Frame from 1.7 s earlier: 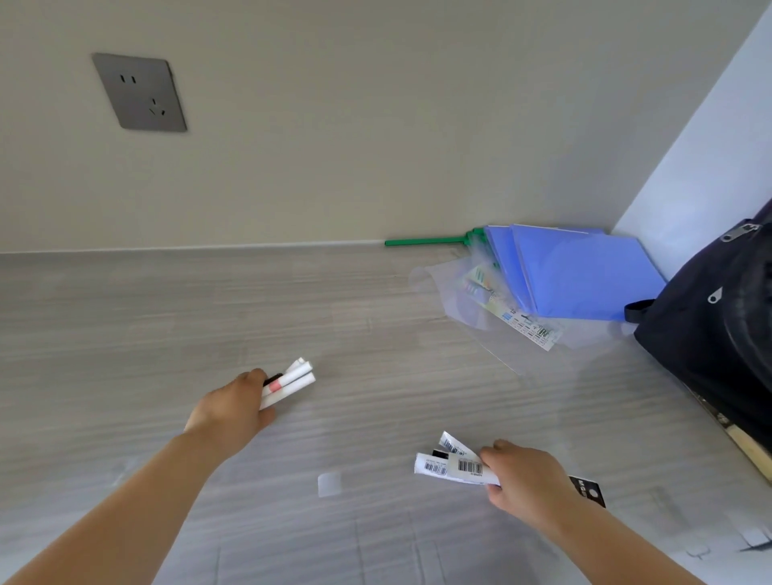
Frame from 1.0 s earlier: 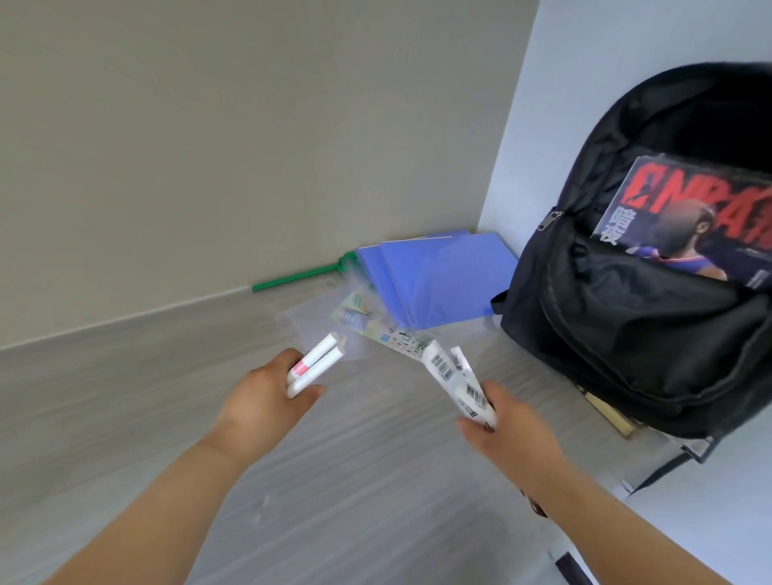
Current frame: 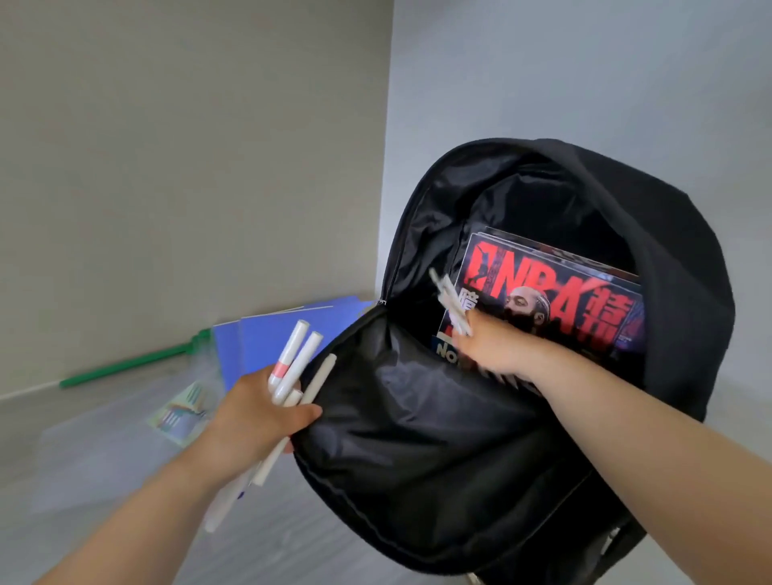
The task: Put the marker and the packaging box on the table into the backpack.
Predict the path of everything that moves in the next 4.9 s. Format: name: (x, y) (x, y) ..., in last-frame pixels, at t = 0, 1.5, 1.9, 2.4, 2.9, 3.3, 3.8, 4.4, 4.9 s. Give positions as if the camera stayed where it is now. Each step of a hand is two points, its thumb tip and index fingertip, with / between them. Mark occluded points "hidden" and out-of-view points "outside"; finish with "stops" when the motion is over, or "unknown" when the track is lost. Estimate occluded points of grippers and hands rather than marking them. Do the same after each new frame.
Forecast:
black backpack: (513, 380) (516, 396) (511, 392) (504, 402) (508, 404) (504, 407) (514, 407) (526, 406) (518, 399)
stack of NBA magazines: (543, 308) (543, 308) (529, 321) (537, 327) (523, 324) (513, 324) (495, 332) (496, 343) (490, 336)
left hand: (315, 406)/(290, 403) (488, 386)/(481, 364) (436, 379)/(421, 370) (433, 395)/(433, 378) (438, 383)/(439, 368) (439, 386)/(444, 370) (430, 377)/(439, 357) (443, 377)/(457, 355) (438, 361)/(451, 346)
right hand: (449, 332)/(445, 338) (524, 423)/(497, 408) (572, 360)/(584, 335) (577, 352)/(586, 350) (539, 363)/(545, 349) (536, 371)/(550, 345) (520, 327)/(520, 302) (497, 359)/(513, 339) (496, 349)/(514, 320)

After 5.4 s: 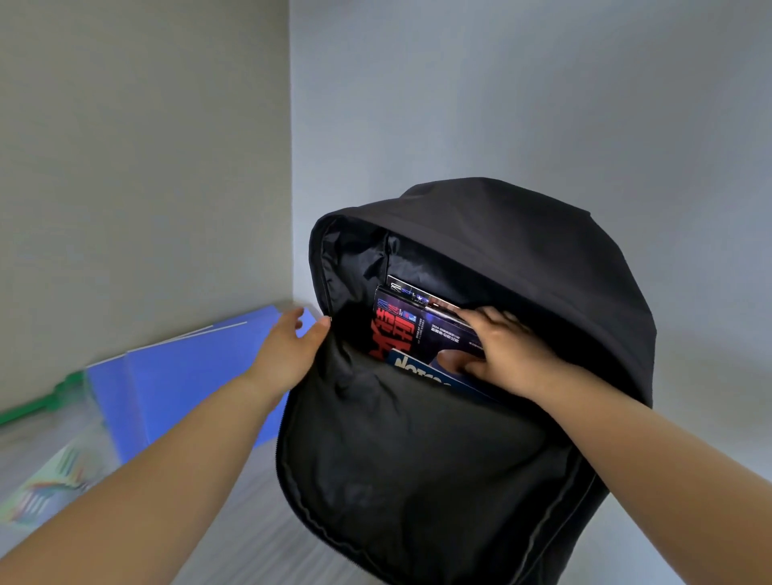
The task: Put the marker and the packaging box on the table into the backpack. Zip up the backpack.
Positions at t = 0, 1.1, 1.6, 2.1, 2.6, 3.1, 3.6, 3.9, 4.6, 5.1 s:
black backpack: (464, 404) (474, 372) (466, 368) (451, 380) (462, 378) (475, 387) (478, 419) (466, 400) (488, 384) (532, 404)
stack of NBA magazines: (428, 338) (387, 338) hidden hidden hidden hidden hidden hidden hidden hidden
left hand: (327, 315)/(314, 311) (303, 340)/(320, 335) (333, 337)/(338, 346) (304, 332)/(306, 331) (369, 243)/(363, 255) (363, 232)/(357, 249) (505, 350)/(503, 275) (520, 329)/(515, 259) (570, 440)/(556, 447) (617, 317)/(580, 345)
right hand: (447, 356)/(450, 300) (333, 316)/(338, 320) (355, 266)/(342, 263) (382, 165)/(367, 169) (432, 156)/(412, 146) (516, 183)/(484, 171) (632, 284)/(636, 286) (563, 434)/(609, 417) (557, 444)/(583, 419) (563, 448)/(591, 454)

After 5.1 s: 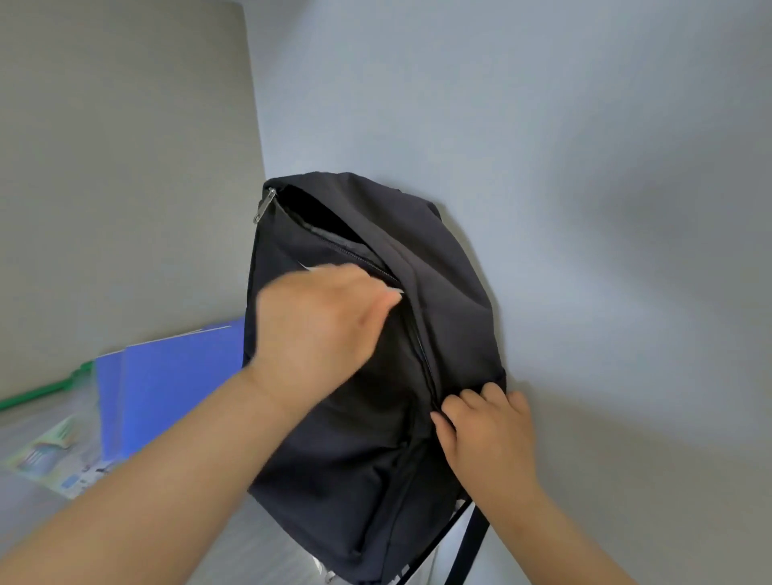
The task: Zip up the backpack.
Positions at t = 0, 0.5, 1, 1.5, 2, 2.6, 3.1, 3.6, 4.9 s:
black backpack: (374, 380) (350, 373) (337, 349) (343, 356) (343, 348) (337, 335) (325, 340) (329, 336) (320, 335)
left hand: (385, 286)/(370, 314) (376, 258)/(376, 279) (344, 198)/(332, 221) (387, 272)/(378, 253) (372, 251)/(371, 272) (294, 187)/(303, 225) (244, 190)/(259, 218) (250, 199)/(269, 225) (263, 210)/(264, 193)
right hand: (433, 432)/(448, 436) (384, 296)/(411, 288) (395, 284)/(415, 292) (390, 284)/(408, 293) (387, 280)/(400, 290) (407, 270)/(419, 270) (352, 205)/(360, 216) (372, 199)/(376, 208) (306, 210)/(335, 180)

